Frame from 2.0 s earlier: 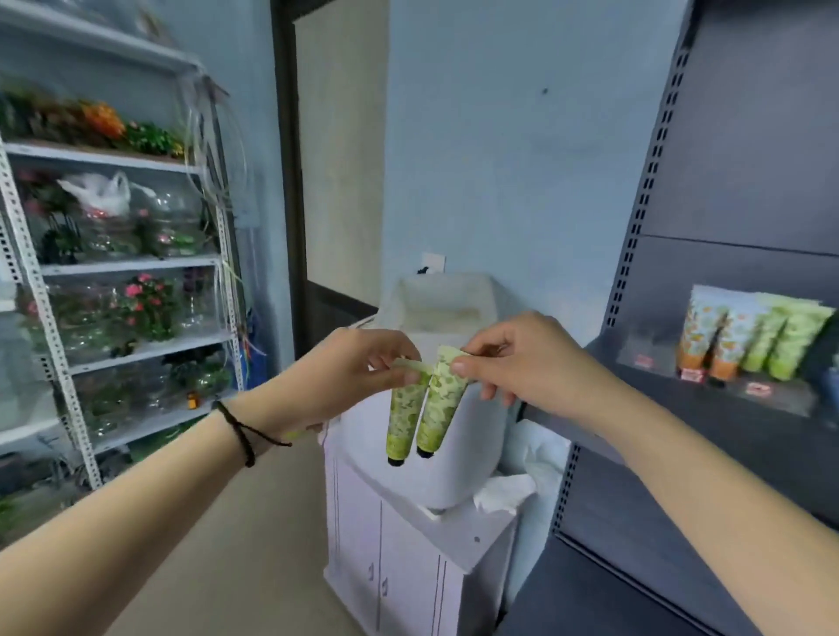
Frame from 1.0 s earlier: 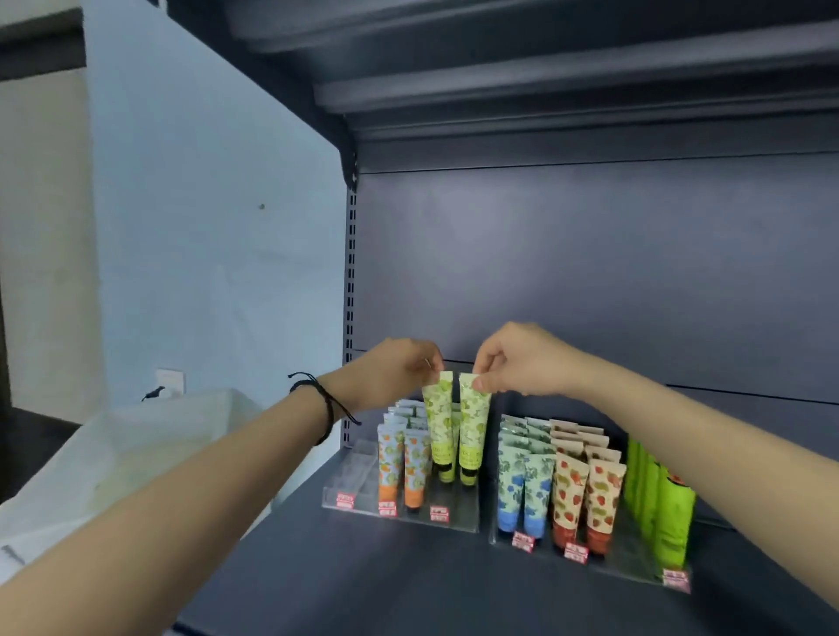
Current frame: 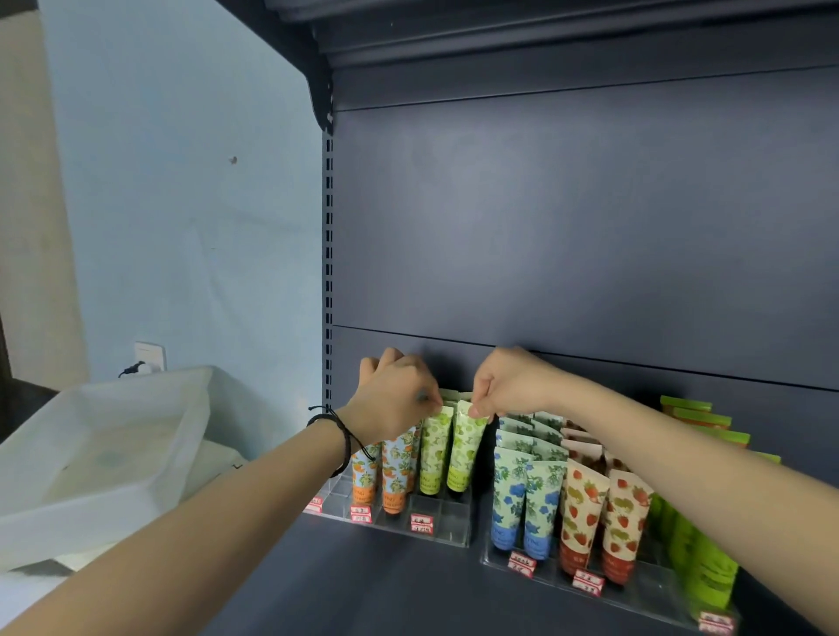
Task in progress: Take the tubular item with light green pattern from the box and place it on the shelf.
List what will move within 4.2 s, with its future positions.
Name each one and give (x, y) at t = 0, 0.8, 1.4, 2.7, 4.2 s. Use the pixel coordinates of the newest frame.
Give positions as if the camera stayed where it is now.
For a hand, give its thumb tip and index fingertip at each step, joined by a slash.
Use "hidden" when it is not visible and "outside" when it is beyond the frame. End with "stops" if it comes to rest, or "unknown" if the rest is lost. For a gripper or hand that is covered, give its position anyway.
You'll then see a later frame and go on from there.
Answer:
left hand: (440, 397)/(442, 404) (438, 390)/(447, 394) (200, 453)/(195, 458) outside outside
right hand: (467, 415)/(476, 415) (456, 403)/(472, 410) (182, 522)/(240, 513) outside outside

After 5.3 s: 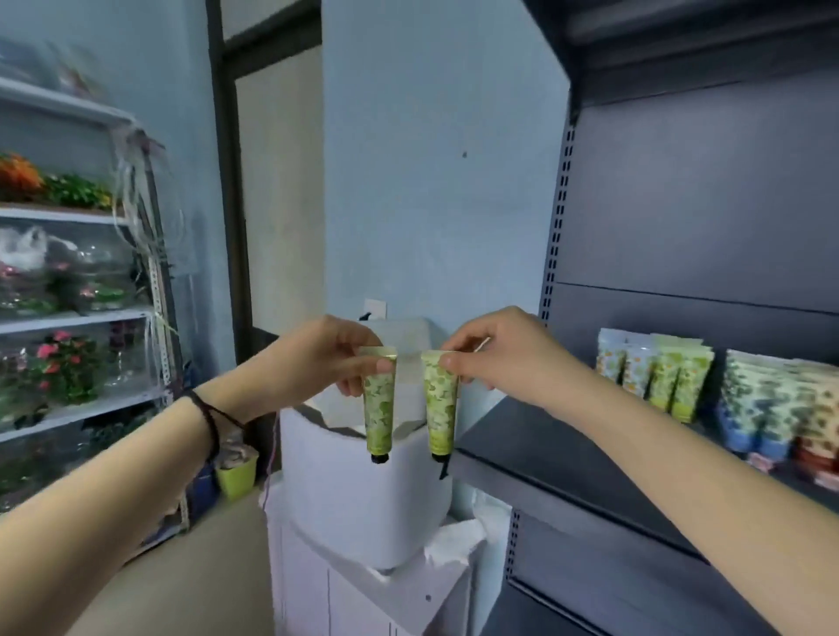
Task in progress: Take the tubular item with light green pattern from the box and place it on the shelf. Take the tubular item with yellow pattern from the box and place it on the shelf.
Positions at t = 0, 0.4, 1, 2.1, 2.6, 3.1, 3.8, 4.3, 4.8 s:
light green patterned tube: (379, 404) (611, 343) (697, 364) (681, 376) stops
light green patterned tube: (440, 404) (676, 342) (731, 368) (717, 389) (713, 381) stops
left hand: (394, 367)/(386, 373) (611, 296)/(603, 313) (697, 329)/(689, 331) (682, 336)/(683, 321) (505, 381)/(464, 384) outside outside outside outside
right hand: (441, 362)/(437, 364) (672, 296)/(672, 296) (735, 337)/(735, 339) (707, 347)/(713, 350) (557, 360)/(592, 383) outside outside outside outside

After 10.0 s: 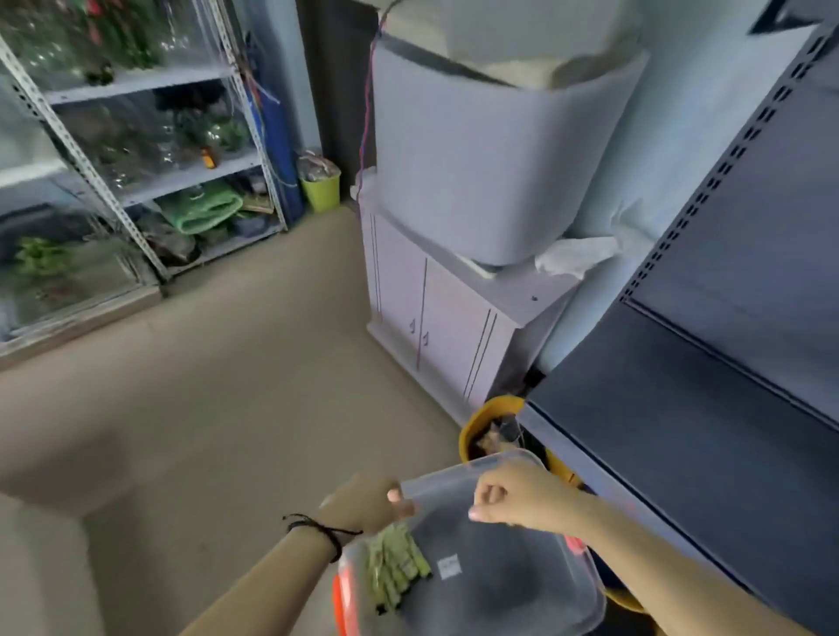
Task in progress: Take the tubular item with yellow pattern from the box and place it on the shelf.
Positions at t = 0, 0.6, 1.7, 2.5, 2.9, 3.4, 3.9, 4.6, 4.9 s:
yellow patterned tube: hidden (400, 554) (435, 554) (434, 441) (518, 196) hidden outside outside outside
yellow patterned tube: hidden (414, 552) (446, 548) (467, 441) (601, 168) hidden outside outside outside
left hand: (417, 501)/(400, 511) (413, 570)/(399, 558) (433, 535)/(429, 526) (440, 428)/(437, 421) (543, 155)/(549, 137) unknown
right hand: (463, 513)/(480, 516) (434, 559)/(438, 557) (445, 542)/(444, 536) (471, 430)/(480, 430) (596, 137)/(598, 140) unknown

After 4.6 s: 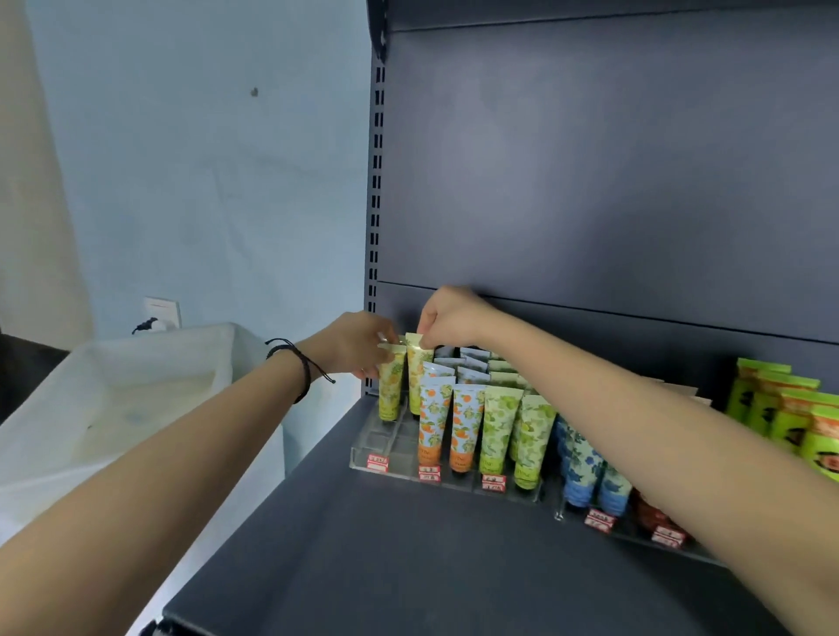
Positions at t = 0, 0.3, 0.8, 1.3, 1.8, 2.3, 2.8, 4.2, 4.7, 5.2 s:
left hand: (387, 350)/(397, 347) (381, 346)/(393, 344) (373, 348)/(385, 322) (268, 397)/(271, 397) outside outside outside outside outside outside
right hand: (428, 343)/(423, 341) (418, 350)/(412, 345) (425, 340)/(424, 342) (365, 343)/(384, 355) outside outside outside outside outside outside

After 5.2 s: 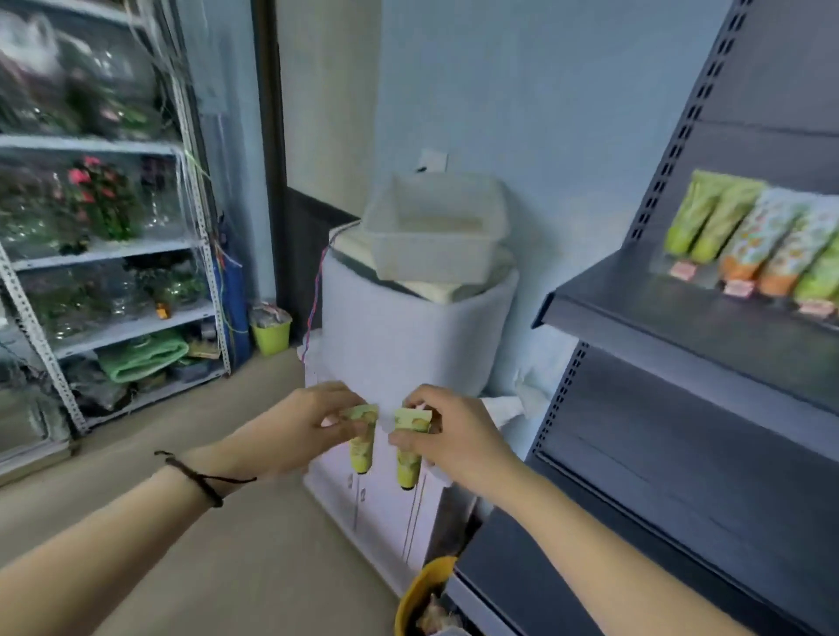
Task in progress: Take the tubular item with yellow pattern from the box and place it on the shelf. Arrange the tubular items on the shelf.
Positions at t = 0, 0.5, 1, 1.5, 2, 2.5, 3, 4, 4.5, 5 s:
yellow patterned tube: (362, 439) (602, 138) (793, 119) (727, 192) (732, 200) (732, 198) (764, 180) hidden hidden hidden
yellow patterned tube: (409, 447) (675, 120) (804, 138) (746, 206) (744, 217) (742, 216) (794, 188) hidden hidden hidden
left hand: (371, 426)/(371, 426) (588, 120)/(591, 113) (777, 100)/(780, 95) (711, 176)/(716, 171) (732, 182)/(738, 175) (731, 174)/(736, 165) (711, 159)/(710, 148) outside outside outside
right hand: (387, 440)/(405, 434) (676, 70)/(721, 87) (814, 87)/(827, 111) (749, 168)/(749, 166) (755, 177)/(757, 179) (756, 176)/(754, 179) (781, 113)/(795, 134) outside outside outside

